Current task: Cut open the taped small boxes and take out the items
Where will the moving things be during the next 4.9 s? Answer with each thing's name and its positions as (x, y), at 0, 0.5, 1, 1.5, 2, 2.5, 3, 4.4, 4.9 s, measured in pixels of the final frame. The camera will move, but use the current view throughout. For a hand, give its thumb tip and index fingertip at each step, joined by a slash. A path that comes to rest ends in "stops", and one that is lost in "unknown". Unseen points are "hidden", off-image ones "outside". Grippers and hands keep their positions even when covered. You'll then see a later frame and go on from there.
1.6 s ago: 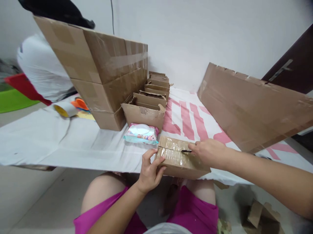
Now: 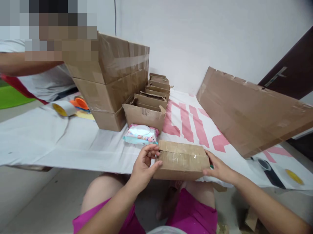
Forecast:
left hand: (160, 159)/(155, 147) (166, 170)/(170, 155) (168, 175)/(174, 167) (168, 175)/(175, 165) (167, 172)/(173, 157) (168, 166)/(171, 151) (169, 165)/(174, 156) (169, 164)/(173, 155) (169, 160)/(170, 151)
right hand: (203, 170)/(198, 149) (197, 179)/(197, 149) (188, 176)/(185, 150) (185, 157)/(181, 161) (198, 150)/(197, 154) (224, 149)/(224, 150) (192, 143)/(188, 135) (219, 139)/(221, 138) (213, 150)/(214, 147)

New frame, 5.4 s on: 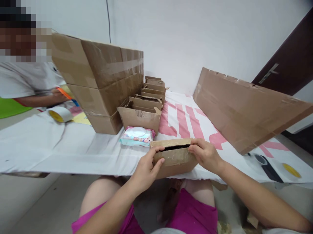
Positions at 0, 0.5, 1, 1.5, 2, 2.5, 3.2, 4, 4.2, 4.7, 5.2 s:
right hand: (194, 148)/(188, 151) (202, 152)/(195, 155) (216, 147)/(222, 152) (185, 162)/(187, 156) (185, 148)/(182, 150) (183, 154)/(181, 157) (193, 150)/(192, 151) (174, 159)/(177, 162) (174, 159)/(178, 162) (176, 159)/(177, 159) (176, 162)/(176, 164)

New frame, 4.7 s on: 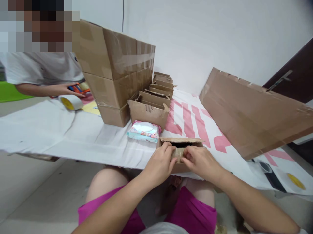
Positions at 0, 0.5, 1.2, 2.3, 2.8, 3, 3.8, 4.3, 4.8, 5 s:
small cardboard box: (181, 155) (180, 155) (180, 155) (180, 155) (181, 156) (180, 156) (184, 156) (187, 159) (184, 161) (187, 162)
left hand: (174, 157)/(176, 150) (173, 157)/(176, 150) (173, 158)/(176, 150) (174, 158)/(177, 150) (174, 158)/(177, 150) (174, 159)/(179, 149) (174, 158)/(177, 148) (181, 178)/(187, 177) (179, 177)/(182, 178) (177, 170)/(182, 162)
right hand: (184, 157)/(185, 157) (184, 161)/(184, 162) (188, 153)/(187, 154) (185, 154)/(184, 155) (186, 156)/(180, 151) (186, 156)/(183, 154) (203, 146)/(198, 146) (206, 150)/(204, 153) (189, 153)/(186, 146) (190, 153)/(188, 152)

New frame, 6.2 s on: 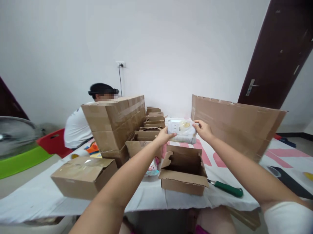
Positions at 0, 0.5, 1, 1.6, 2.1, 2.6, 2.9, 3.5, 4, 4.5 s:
small cardboard box: (183, 171) (183, 171) (184, 169) (137, 168) (138, 176) (142, 164) (147, 156) (150, 142) stops
white and yellow soft packet: (181, 130) (193, 136) (210, 208) (148, 189) (148, 202) (148, 190) (150, 175) (151, 155) (152, 160) (151, 154)
left hand: (178, 134)/(175, 129) (178, 143)/(176, 134) (170, 189)/(165, 161) (119, 193)/(106, 182) (123, 215)/(97, 196) (128, 184)/(112, 174) (135, 170)/(121, 162) (140, 152)/(135, 145) (140, 164)/(138, 158) (152, 172)/(154, 161)
right hand: (193, 125)/(193, 124) (204, 141)/(203, 139) (219, 201)/(209, 188) (163, 191)/(160, 184) (163, 199)/(161, 186) (160, 192)/(161, 181) (162, 177)/(163, 173) (159, 156)/(162, 155) (161, 161)/(163, 159) (159, 168)/(162, 160)

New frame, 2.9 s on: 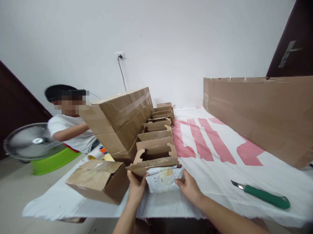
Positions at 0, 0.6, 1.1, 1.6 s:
small cardboard box: (156, 161) (158, 141) (160, 144) (160, 144)
white and yellow soft packet: (163, 179) (162, 154) (164, 161) (162, 153)
left hand: (146, 172)/(131, 164) (150, 150)/(145, 144) (151, 167)/(148, 160) (166, 172)/(167, 160)
right hand: (177, 180)/(177, 175) (172, 154)/(174, 152) (174, 160)/(176, 157) (173, 168)/(176, 158)

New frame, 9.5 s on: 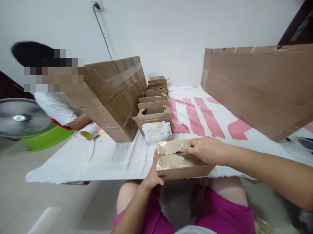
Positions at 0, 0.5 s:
green utility knife: (182, 152) (191, 150)
right hand: (195, 153)/(181, 150) (206, 148)/(190, 149)

